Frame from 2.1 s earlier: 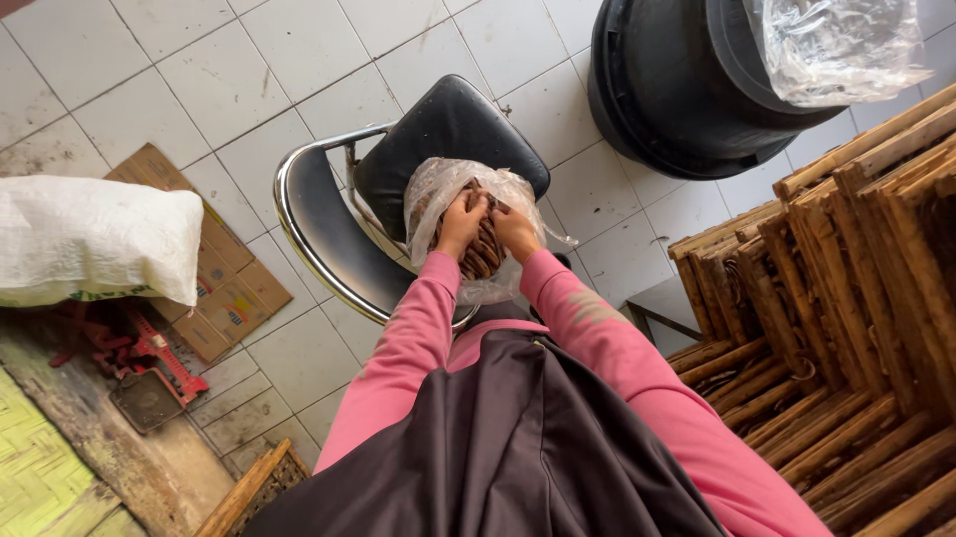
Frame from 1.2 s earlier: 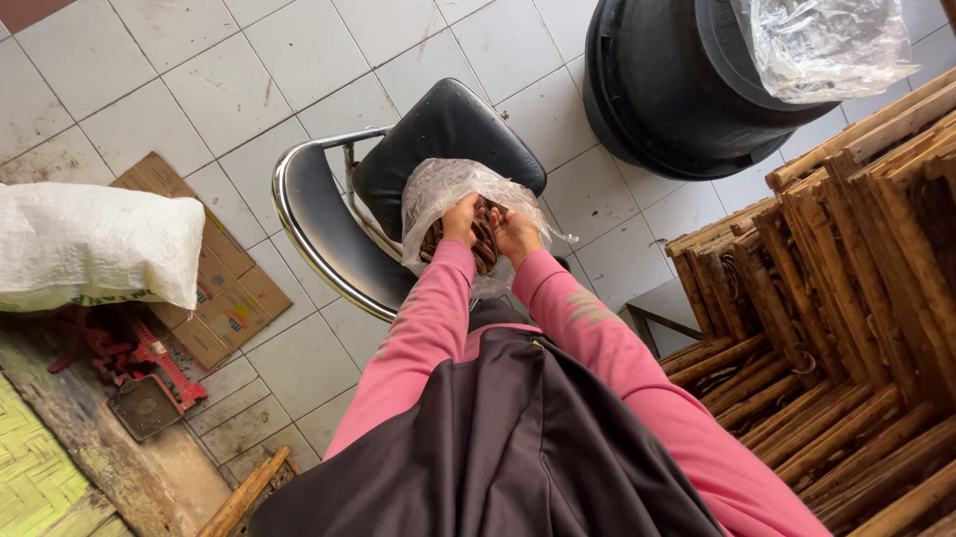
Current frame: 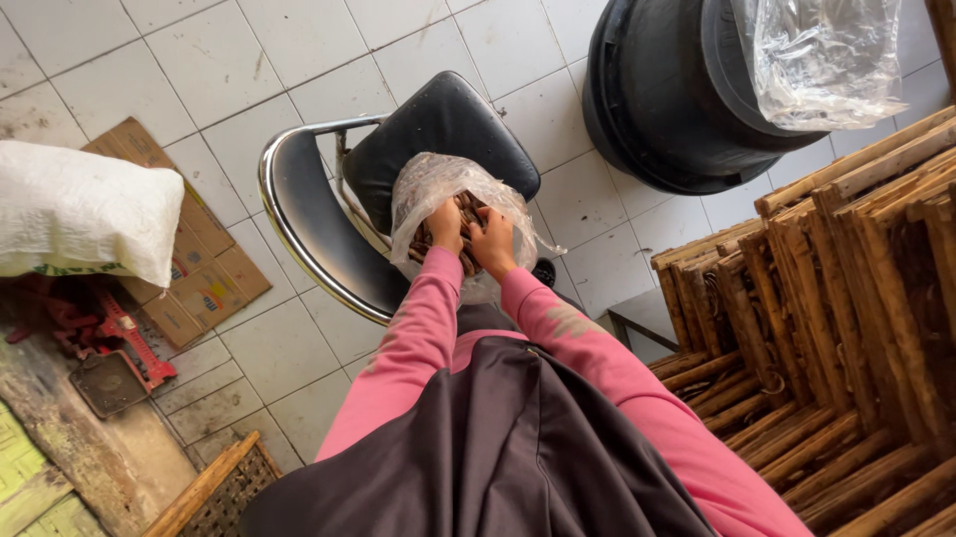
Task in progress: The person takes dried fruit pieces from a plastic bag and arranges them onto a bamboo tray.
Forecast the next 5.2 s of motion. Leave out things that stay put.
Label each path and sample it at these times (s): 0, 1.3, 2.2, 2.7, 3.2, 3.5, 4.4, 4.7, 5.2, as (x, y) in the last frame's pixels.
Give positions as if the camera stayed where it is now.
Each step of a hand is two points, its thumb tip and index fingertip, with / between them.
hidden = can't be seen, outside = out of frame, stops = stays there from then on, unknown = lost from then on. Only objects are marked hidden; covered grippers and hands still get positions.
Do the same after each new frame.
left hand: (449, 190)/(454, 189) (465, 214)/(445, 211) (460, 188)/(452, 179) (454, 191)/(446, 177) (462, 182)/(452, 174) (462, 184)/(454, 179) (448, 188)/(446, 188) (460, 179)/(453, 181) (460, 174)/(456, 166)
right hand: (473, 224)/(482, 212) (478, 230)/(483, 221) (488, 215)/(495, 227) (485, 211)/(493, 209) (493, 207)/(492, 210) (494, 207)/(493, 206) (484, 216)/(490, 210) (483, 216)/(487, 208) (488, 219)/(492, 216)

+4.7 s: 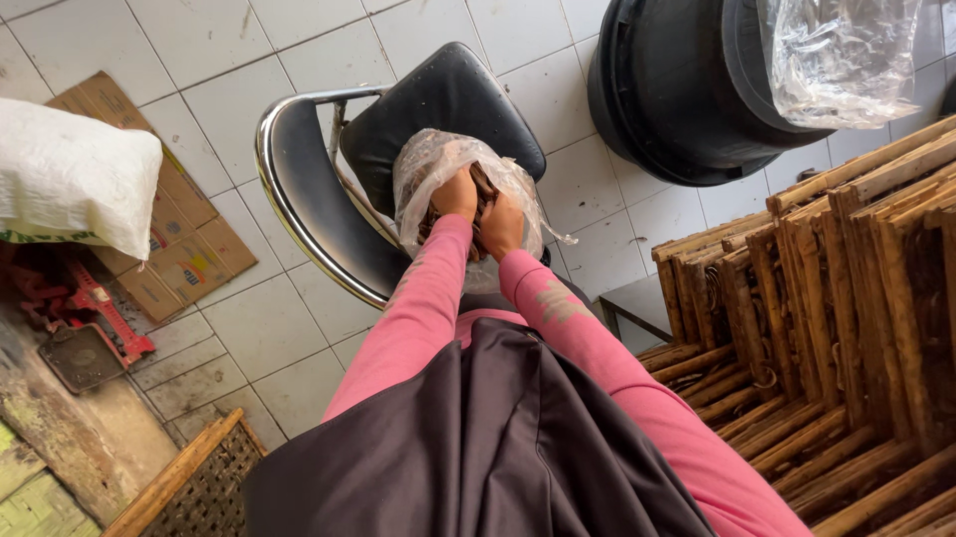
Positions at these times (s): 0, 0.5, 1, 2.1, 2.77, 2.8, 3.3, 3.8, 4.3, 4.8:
left hand: (467, 163)/(459, 164) (467, 157)/(463, 149) (467, 177)/(464, 176) (462, 198)/(465, 202) (460, 161)/(454, 158) (460, 161)/(454, 158) (460, 169)/(452, 163) (516, 280)/(511, 269) outside outside
right hand: (489, 202)/(493, 195) (493, 206)/(498, 203) (488, 206)/(492, 197) (500, 197)/(497, 193) (490, 208)/(488, 205) (490, 207)/(489, 203) (478, 211)/(481, 200) (705, 307)/(702, 290) outside outside

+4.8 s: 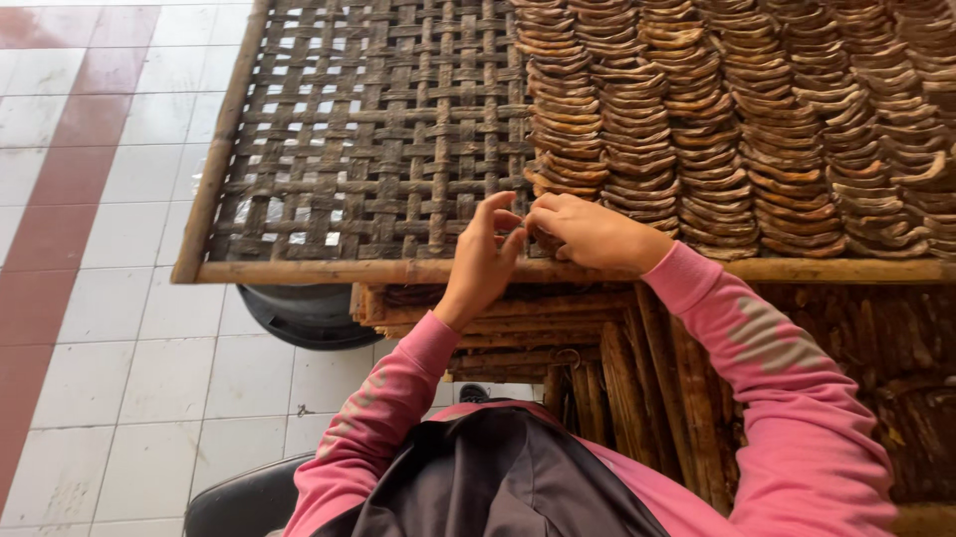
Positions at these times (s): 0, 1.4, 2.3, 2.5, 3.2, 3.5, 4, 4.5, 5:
bunch of brown dried fruit slices: hidden (453, 185) (480, 189) (487, 199) (489, 193) (486, 194) (460, 187) (459, 182) (473, 190)
left hand: (522, 232)/(510, 194) (387, 188)/(449, 145) (477, 197)/(478, 169) (489, 197)/(491, 177) (473, 190)/(486, 174) (431, 182)/(486, 171) (401, 189)/(464, 169) (443, 182)/(461, 165) (454, 184)/(463, 166)
right hand: (560, 244)/(529, 227) (486, 188)/(490, 183) (524, 184)/(527, 174) (555, 208)/(551, 186) (546, 214)/(531, 201) (536, 199)/(530, 184) (478, 176)/(493, 179) (465, 189)/(487, 191) (516, 154)/(514, 144)

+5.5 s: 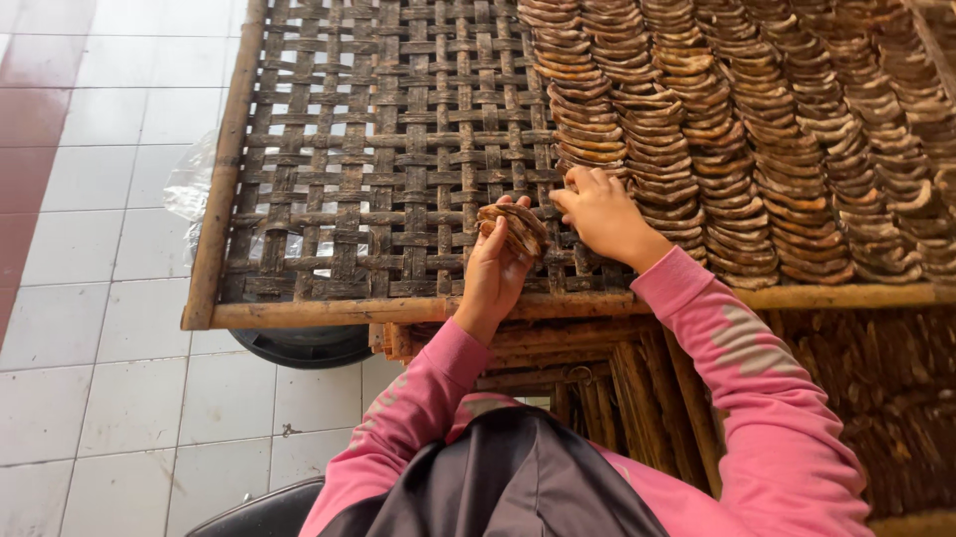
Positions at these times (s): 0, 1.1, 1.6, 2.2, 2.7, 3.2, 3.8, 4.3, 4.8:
bunch of brown dried fruit slices: (514, 225) outside outside outside hidden hidden hidden hidden hidden
left hand: (498, 219)/(505, 196) outside outside outside outside outside outside outside outside
right hand: (565, 217)/(555, 194) outside outside outside outside outside outside outside outside

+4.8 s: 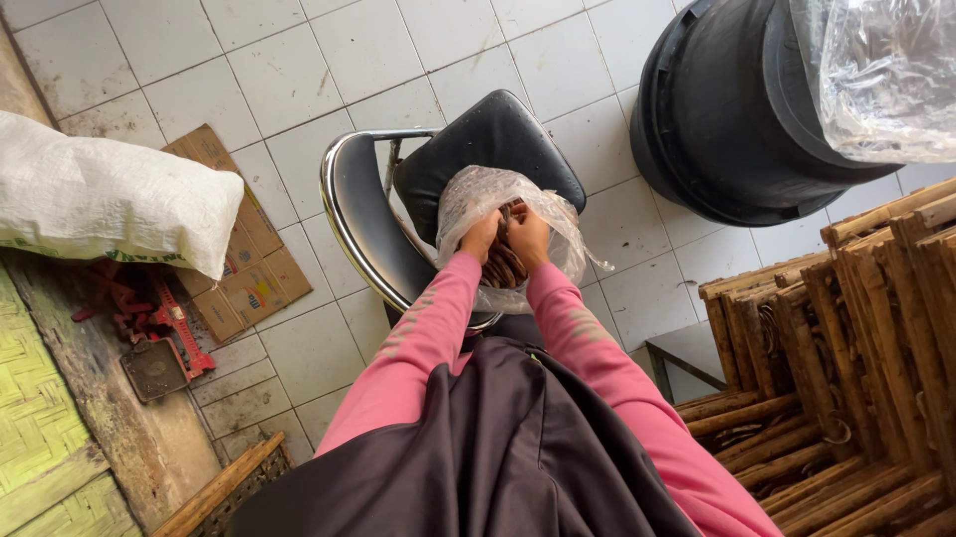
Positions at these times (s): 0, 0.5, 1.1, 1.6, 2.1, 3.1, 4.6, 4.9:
left hand: (500, 212)/(495, 201) (487, 209)/(460, 199) (495, 206)/(477, 193) (491, 206)/(470, 197) (486, 205)/(469, 193) (481, 206)/(474, 200) stops
right hand: (510, 217)/(512, 212) (498, 227)/(503, 215) (500, 225)/(509, 219) (496, 228)/(502, 216) (496, 224)/(496, 218) stops

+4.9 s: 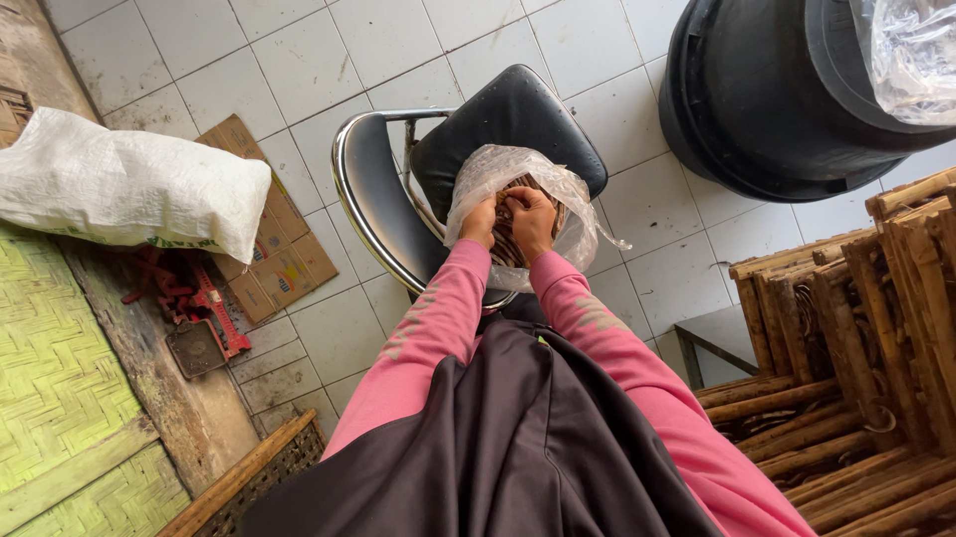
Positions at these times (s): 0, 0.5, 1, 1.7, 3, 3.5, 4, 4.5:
long brown dried fruit slice: hidden (515, 220) (605, 209) (520, 230) hidden hidden hidden hidden
left hand: (492, 186)/(483, 184) (522, 231)/(523, 222) (562, 286)/(573, 242) (498, 233)/(510, 235) (493, 189)/(478, 188) (495, 188)/(483, 192) (501, 205)/(495, 202) (484, 188)/(493, 195)
right hand: (509, 198)/(509, 191) (534, 227)/(528, 217) (647, 185)/(649, 180) (532, 228)/(530, 219) (501, 210)/(505, 204) (501, 216)/(502, 203) (507, 203)/(509, 197) (497, 208)/(504, 198)

